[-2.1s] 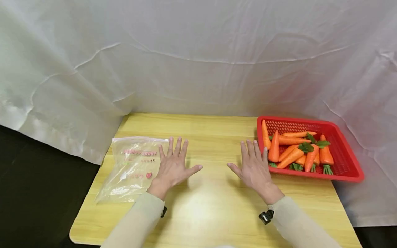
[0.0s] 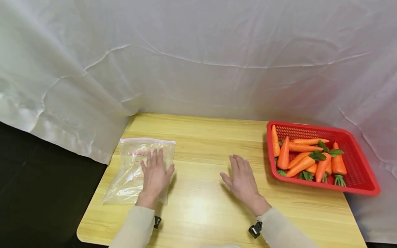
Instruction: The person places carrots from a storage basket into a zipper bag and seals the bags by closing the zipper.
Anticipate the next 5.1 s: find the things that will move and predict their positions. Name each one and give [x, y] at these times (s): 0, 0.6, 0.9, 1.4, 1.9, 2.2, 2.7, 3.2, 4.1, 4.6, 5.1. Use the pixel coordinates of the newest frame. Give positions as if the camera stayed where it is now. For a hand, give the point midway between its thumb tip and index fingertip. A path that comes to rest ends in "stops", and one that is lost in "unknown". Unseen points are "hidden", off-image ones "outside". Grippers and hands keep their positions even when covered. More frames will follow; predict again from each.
clear zipper bag with pink print: [140, 171] [142, 171] [152, 168] [179, 164] [199, 163] [203, 160] [207, 158] [202, 160] [200, 160] [200, 161] [197, 159]
left hand: [168, 157] [157, 159] [167, 159] [193, 160] [214, 171] [212, 171] [204, 167] [198, 171] [227, 162] [230, 160] [226, 159]
right hand: [227, 164] [218, 169] [220, 170] [225, 170] [226, 174] [227, 179] [226, 182] [233, 174] [245, 165] [252, 162] [248, 167]

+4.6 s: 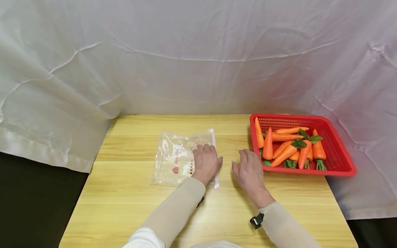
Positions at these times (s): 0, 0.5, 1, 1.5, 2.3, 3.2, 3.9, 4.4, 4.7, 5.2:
clear zipper bag with pink print: [185, 159] [183, 158] [181, 157] [186, 153] [196, 143] [191, 160] stops
left hand: [217, 156] [213, 155] [211, 153] [211, 148] [182, 140] [194, 152] [198, 153] [202, 155] stops
right hand: [238, 156] [234, 162] [233, 162] [224, 155] [230, 139] [223, 156] [228, 159] stops

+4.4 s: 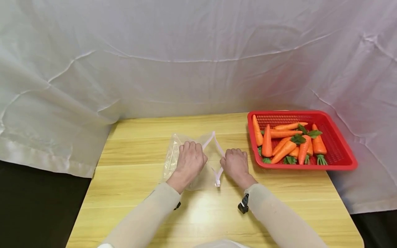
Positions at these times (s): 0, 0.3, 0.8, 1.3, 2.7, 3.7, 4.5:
clear zipper bag with pink print: [192, 161] [192, 161] [192, 161] [188, 159] [187, 157] [185, 155] [184, 155]
right hand: [227, 160] [227, 160] [227, 160] [222, 161] [224, 155] [271, 140] [269, 146]

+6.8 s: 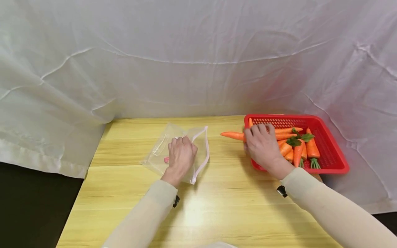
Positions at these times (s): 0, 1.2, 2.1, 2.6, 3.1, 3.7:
clear zipper bag with pink print: hidden [193, 159] [190, 158] [189, 157] [184, 156] [180, 156]
orange carrot with green leaves: hidden [206, 154] [199, 154] [198, 154] [194, 154] [190, 154]

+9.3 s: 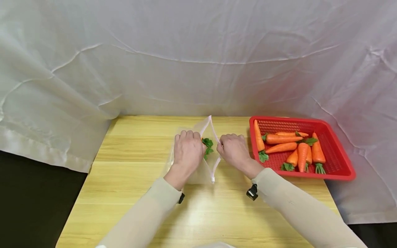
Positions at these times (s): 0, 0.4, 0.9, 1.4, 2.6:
right hand: [223, 146] [219, 147] [219, 150] [223, 148] [240, 144]

